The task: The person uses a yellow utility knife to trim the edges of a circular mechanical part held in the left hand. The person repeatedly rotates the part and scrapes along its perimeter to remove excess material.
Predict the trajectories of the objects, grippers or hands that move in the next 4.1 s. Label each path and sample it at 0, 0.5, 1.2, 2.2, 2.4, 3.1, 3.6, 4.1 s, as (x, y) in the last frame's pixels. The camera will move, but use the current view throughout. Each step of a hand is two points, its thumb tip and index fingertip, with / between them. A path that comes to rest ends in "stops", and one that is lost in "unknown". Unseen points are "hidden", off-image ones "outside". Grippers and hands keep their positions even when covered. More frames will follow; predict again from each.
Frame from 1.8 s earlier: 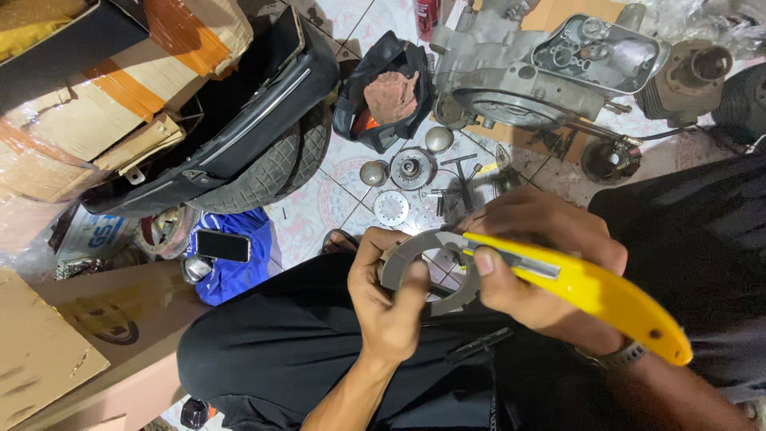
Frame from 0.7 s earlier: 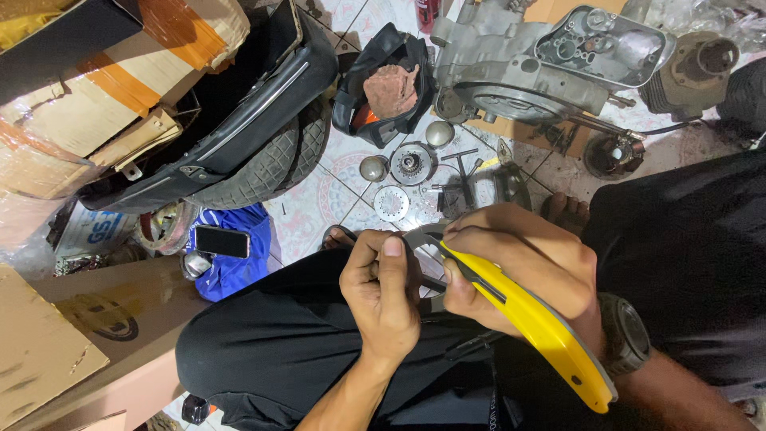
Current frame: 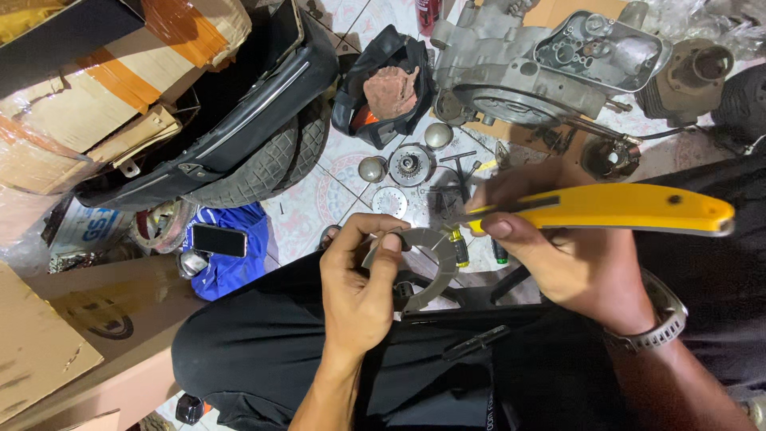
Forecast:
yellow utility knife: (598, 208) (565, 194) (558, 213) (545, 228) (553, 220) (542, 226) (551, 219) (533, 234)
left hand: (393, 236)/(404, 234) (399, 236)/(405, 221) (404, 237)/(413, 226) stops
right hand: (489, 223)/(503, 197) (481, 232)/(479, 206) (467, 241)/(475, 211) (460, 252)/(470, 219) (464, 249)/(476, 219) (457, 257)/(472, 219) (462, 245)/(471, 215) (447, 255)/(459, 233)

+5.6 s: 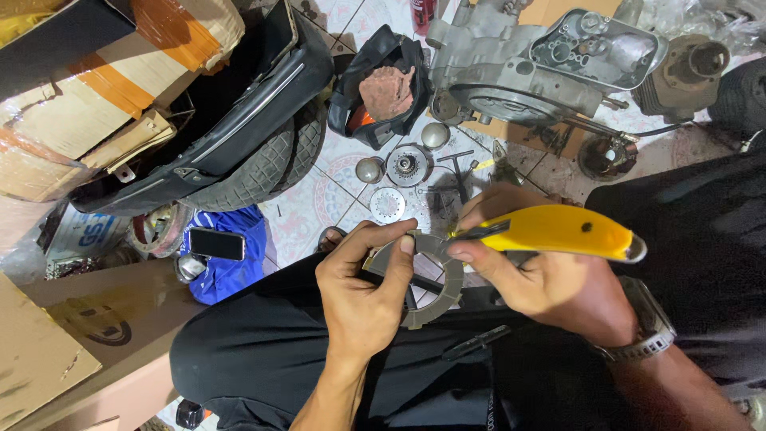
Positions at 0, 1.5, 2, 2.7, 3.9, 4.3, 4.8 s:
right hand: (457, 251)/(469, 222) (452, 258)/(465, 240) (459, 250)/(470, 228) (451, 255)/(465, 241) (456, 259)/(468, 230) (452, 263)/(460, 247) (451, 263)/(460, 243)

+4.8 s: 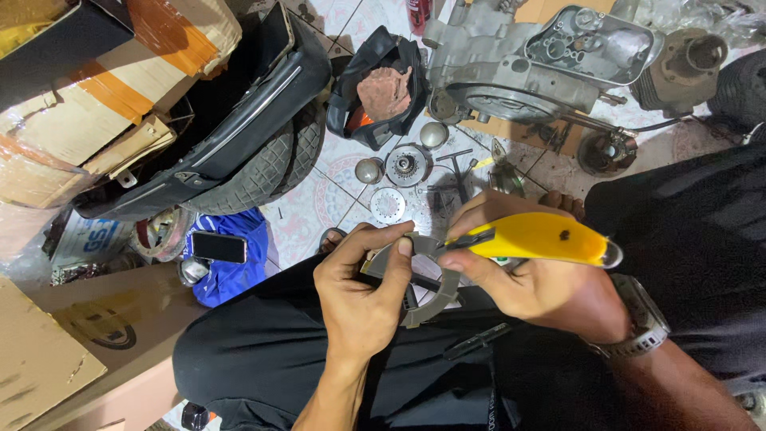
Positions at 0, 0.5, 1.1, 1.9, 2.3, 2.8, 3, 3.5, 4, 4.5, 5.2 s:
yellow utility knife: (530, 237) (535, 229) (610, 191) (529, 236) (531, 243) (575, 232) (596, 261) (524, 267) (483, 318) (474, 330) (464, 330)
grey ring-shaped clutch friction plate: (409, 280) (411, 280) (416, 283) (435, 266) (437, 276) (440, 271) (435, 263) (417, 248) stops
left hand: (406, 241)/(412, 231) (408, 241)/(414, 230) (403, 242)/(409, 232) (425, 240)/(412, 222) (342, 222)/(402, 226) (386, 225)/(416, 255) (391, 241)/(395, 239) (384, 229)/(391, 228) (375, 237)/(386, 235) (374, 240)/(385, 235) (374, 243)/(383, 241)
right hand: (444, 261)/(454, 241) (450, 256)/(459, 242) (503, 198)/(511, 191) (458, 233)/(463, 212) (457, 238)/(465, 223) (505, 203)/(504, 159) (501, 239)/(492, 198) (442, 256)/(442, 232) (420, 279)/(420, 250) (415, 282)/(415, 262) (408, 286)/(409, 262)

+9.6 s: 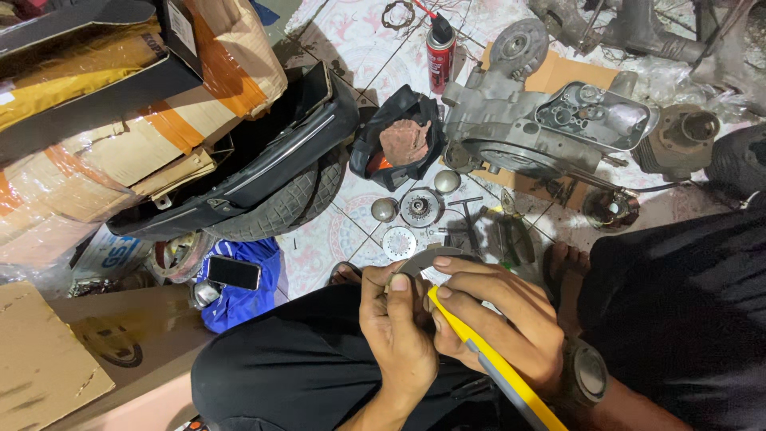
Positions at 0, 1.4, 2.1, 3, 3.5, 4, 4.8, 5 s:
yellow utility knife: (493, 359) (573, 324) (534, 267) (585, 255) (553, 251) (548, 244) stops
grey ring-shaped clutch friction plate: (436, 287) (443, 288) (439, 290) (409, 296) (399, 308) stops
left hand: (398, 281)/(408, 282) (402, 272)/(410, 272) (361, 261)/(410, 260) (405, 274)/(399, 260) (387, 269)/(388, 264) (395, 272)/(393, 260) stops
right hand: (437, 318)/(439, 295) (496, 281)/(507, 254) (474, 245)/(482, 221) (520, 269)/(530, 235) (498, 282)/(504, 250) (487, 270)/(505, 215) (498, 264)/(493, 245) (493, 266)/(488, 245)

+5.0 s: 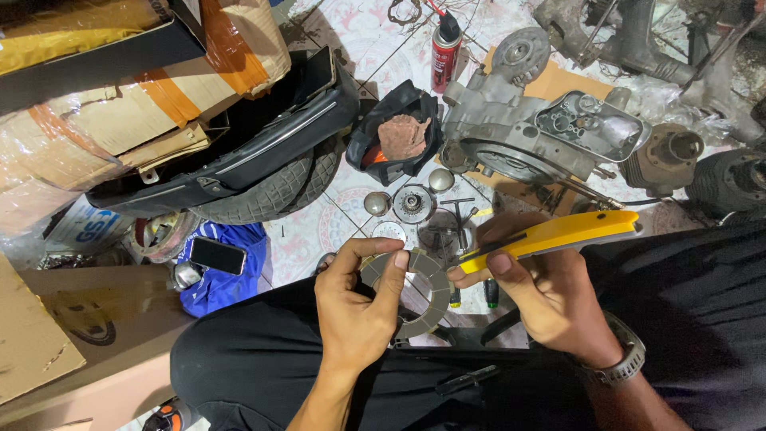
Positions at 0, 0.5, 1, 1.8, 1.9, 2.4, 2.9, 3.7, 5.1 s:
yellow utility knife: (547, 238) (548, 248) (544, 246) (537, 248) (542, 246) (540, 254) (535, 255) (533, 249) (601, 271)
grey ring-shaped clutch friction plate: (405, 293) (407, 291) (408, 291) (410, 293) (410, 292) (410, 294) (413, 291) (420, 290) (440, 269)
left hand: (402, 255)/(400, 248) (402, 253)/(398, 246) (405, 252)/(401, 248) (408, 254)/(404, 250) (408, 254)/(403, 248) (408, 255)/(404, 249) (409, 254)/(405, 247) (331, 262)/(410, 249) (416, 244)/(438, 252)
right hand: (495, 258)/(490, 239) (490, 266)/(489, 241) (487, 267)/(482, 257) (480, 271)/(477, 254) (485, 265)/(483, 262) (481, 274)/(480, 255) (481, 273)/(480, 256) (487, 242)/(503, 222) (557, 247)/(563, 217)

